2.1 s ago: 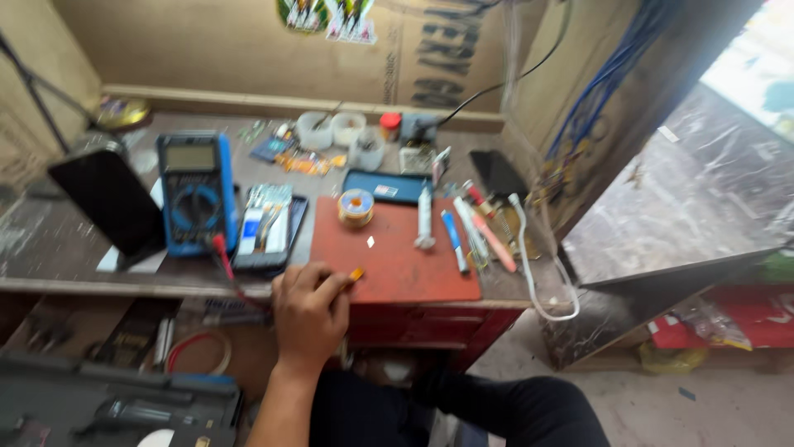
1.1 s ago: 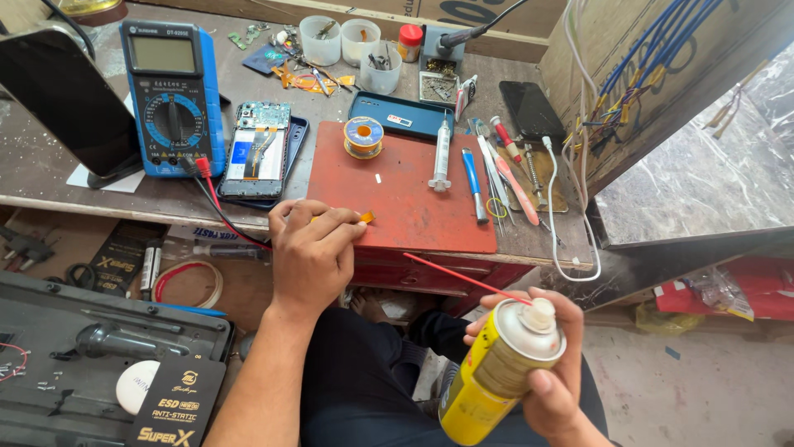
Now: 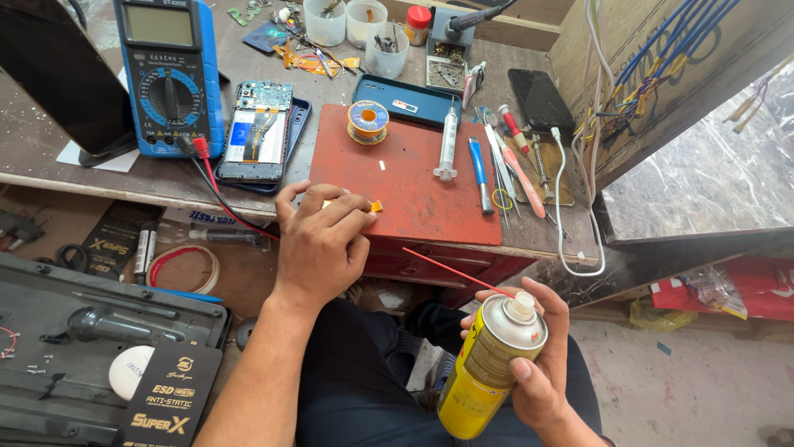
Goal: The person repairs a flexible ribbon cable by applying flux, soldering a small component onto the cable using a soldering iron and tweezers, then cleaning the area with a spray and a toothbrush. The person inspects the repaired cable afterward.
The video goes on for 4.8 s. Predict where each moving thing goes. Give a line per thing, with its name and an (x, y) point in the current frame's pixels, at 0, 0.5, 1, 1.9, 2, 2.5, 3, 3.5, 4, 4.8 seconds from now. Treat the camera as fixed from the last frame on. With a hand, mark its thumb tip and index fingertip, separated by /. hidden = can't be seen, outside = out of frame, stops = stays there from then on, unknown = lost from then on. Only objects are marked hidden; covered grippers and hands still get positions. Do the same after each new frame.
orange flexible ribbon cable: (375, 206) (370, 207) (361, 211) (361, 212) (361, 212) (359, 212) (359, 213) (358, 214) (372, 207) (374, 208)
yellow spray can with red straw: (491, 365) (480, 346) (458, 330) (455, 328) (455, 327) (455, 327) (455, 327) (449, 323) (717, 289) (738, 120)
right hand: (516, 361)/(527, 279) (482, 336)/(508, 263) (438, 322)/(459, 265) (432, 319)/(450, 266) (432, 319)/(450, 266) (431, 318)/(451, 267) (430, 319)/(452, 268) (425, 314)/(445, 264) outside outside

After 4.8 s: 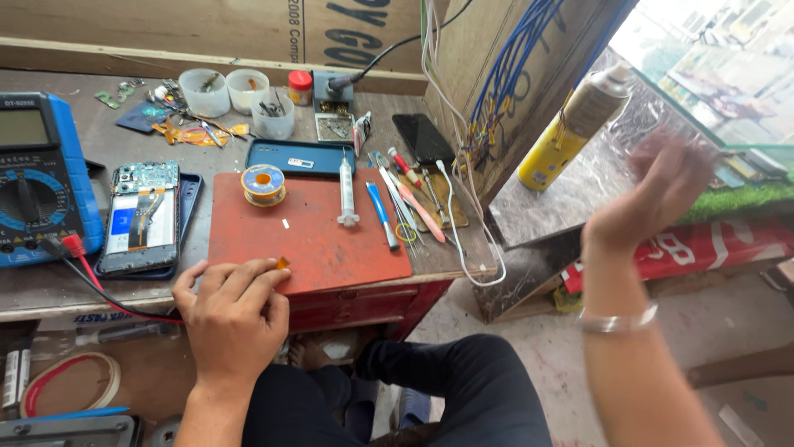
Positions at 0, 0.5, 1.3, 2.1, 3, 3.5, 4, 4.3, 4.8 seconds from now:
pink and white toothbrush: (418, 209) (408, 193) (349, 294) (357, 274) (347, 287) (350, 286) stops
right hand: (657, 144)/(647, 140) (416, 223)/(420, 210) (374, 319)/(369, 297) (378, 297)/(373, 282) (370, 303)/(368, 285) stops

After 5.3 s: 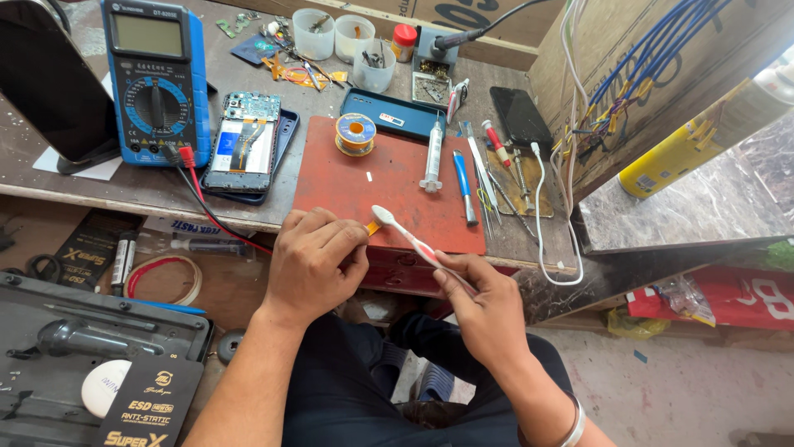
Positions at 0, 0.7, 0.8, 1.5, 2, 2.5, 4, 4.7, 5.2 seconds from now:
pink and white toothbrush: (423, 250) (423, 257) (416, 247) (426, 259) (415, 250) (412, 246) (461, 245) (422, 258) (412, 251)
right hand: (438, 275)/(436, 258) (438, 279)/(439, 262) (433, 272)/(435, 260) (439, 280)/(442, 266) (435, 277)/(437, 263) (432, 274)/(434, 262) (485, 272)/(471, 261) (439, 287)/(432, 265) (429, 278)/(425, 263)

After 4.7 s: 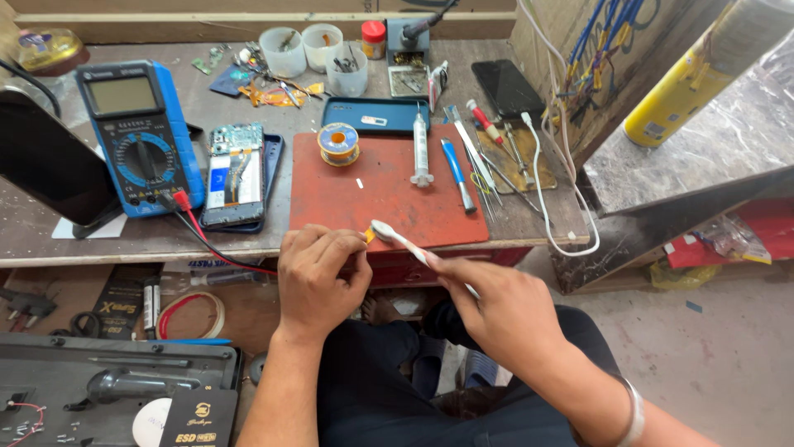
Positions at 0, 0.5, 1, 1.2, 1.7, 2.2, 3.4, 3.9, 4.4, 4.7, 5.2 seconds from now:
pink and white toothbrush: (423, 256) (412, 251) (415, 246) (423, 251) (414, 248) (422, 256) (498, 162) (499, 171) stops
left hand: (357, 252)/(360, 248) (356, 252)/(357, 250) (356, 253)/(357, 250) (357, 253)/(358, 250) (357, 253)/(359, 250) (357, 252)/(358, 249) (347, 259)/(360, 255) (367, 255)/(377, 254) (364, 246)/(357, 247) (367, 238)/(347, 234) (361, 240)/(354, 236)
right hand: (446, 281)/(435, 261) (434, 275)/(429, 260) (439, 271)/(429, 253) (447, 278)/(437, 259) (444, 280)/(431, 259) (445, 282)/(434, 262) (507, 189)/(504, 159) (413, 237)/(402, 212) (391, 227)/(380, 204) (387, 235)/(379, 217) (386, 238)/(381, 215)

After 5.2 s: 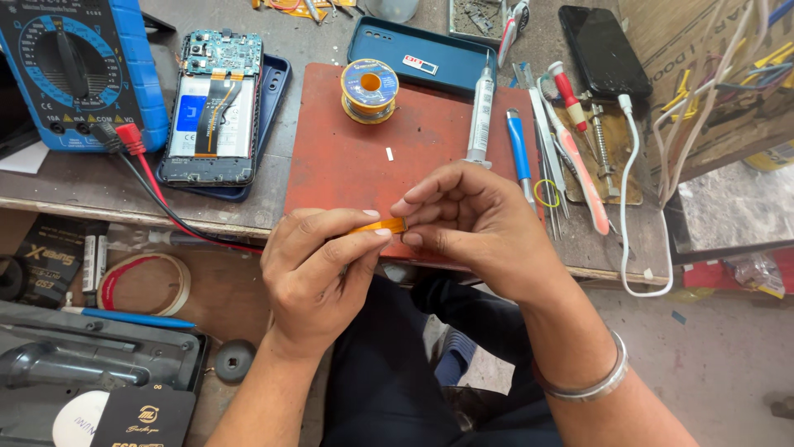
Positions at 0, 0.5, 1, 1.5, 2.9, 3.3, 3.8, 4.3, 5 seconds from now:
left hand: (384, 234)/(379, 232) (386, 238)/(364, 239) (385, 236)/(358, 236) stops
right hand: (415, 233)/(415, 202) (418, 235)/(417, 198) (416, 235)/(417, 192) (414, 230)/(415, 191) (417, 211)/(428, 195) (416, 210)/(423, 180) (415, 209)/(425, 169) (423, 202)/(425, 169) (419, 212)/(420, 174)

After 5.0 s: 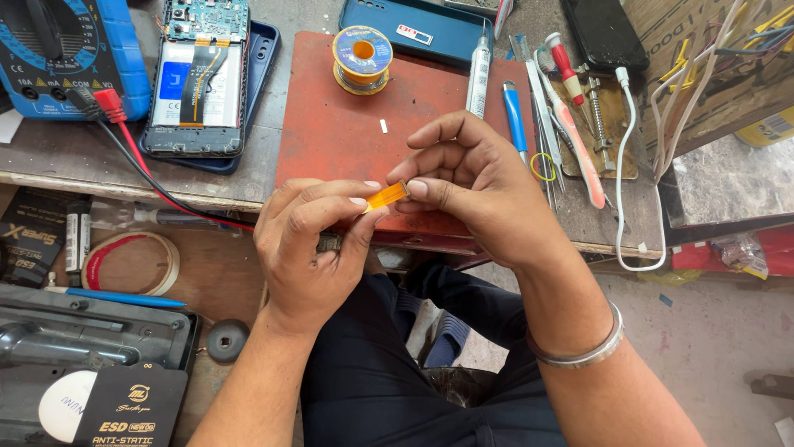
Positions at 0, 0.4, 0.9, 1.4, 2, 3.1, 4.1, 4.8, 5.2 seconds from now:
orange flexible ribbon cable: (383, 197) (380, 196) (380, 196) (380, 195) (380, 196) (375, 198) (369, 174) (370, 169) (370, 167)
left hand: (384, 206)/(351, 204) (385, 205)/(349, 202) (383, 204)/(351, 202) (381, 203)/(351, 200) (382, 204)/(351, 202) (382, 204)/(345, 201) (349, 195)/(268, 168) (333, 186)/(241, 158) (333, 188)/(269, 168)
right hand: (416, 183)/(416, 145) (416, 182)/(418, 145) (414, 184)/(420, 144) (414, 186)/(420, 145) (414, 186)/(420, 146) (413, 183)/(416, 150) (432, 157)/(439, 130) (433, 157)/(440, 130) (428, 172)/(437, 133)

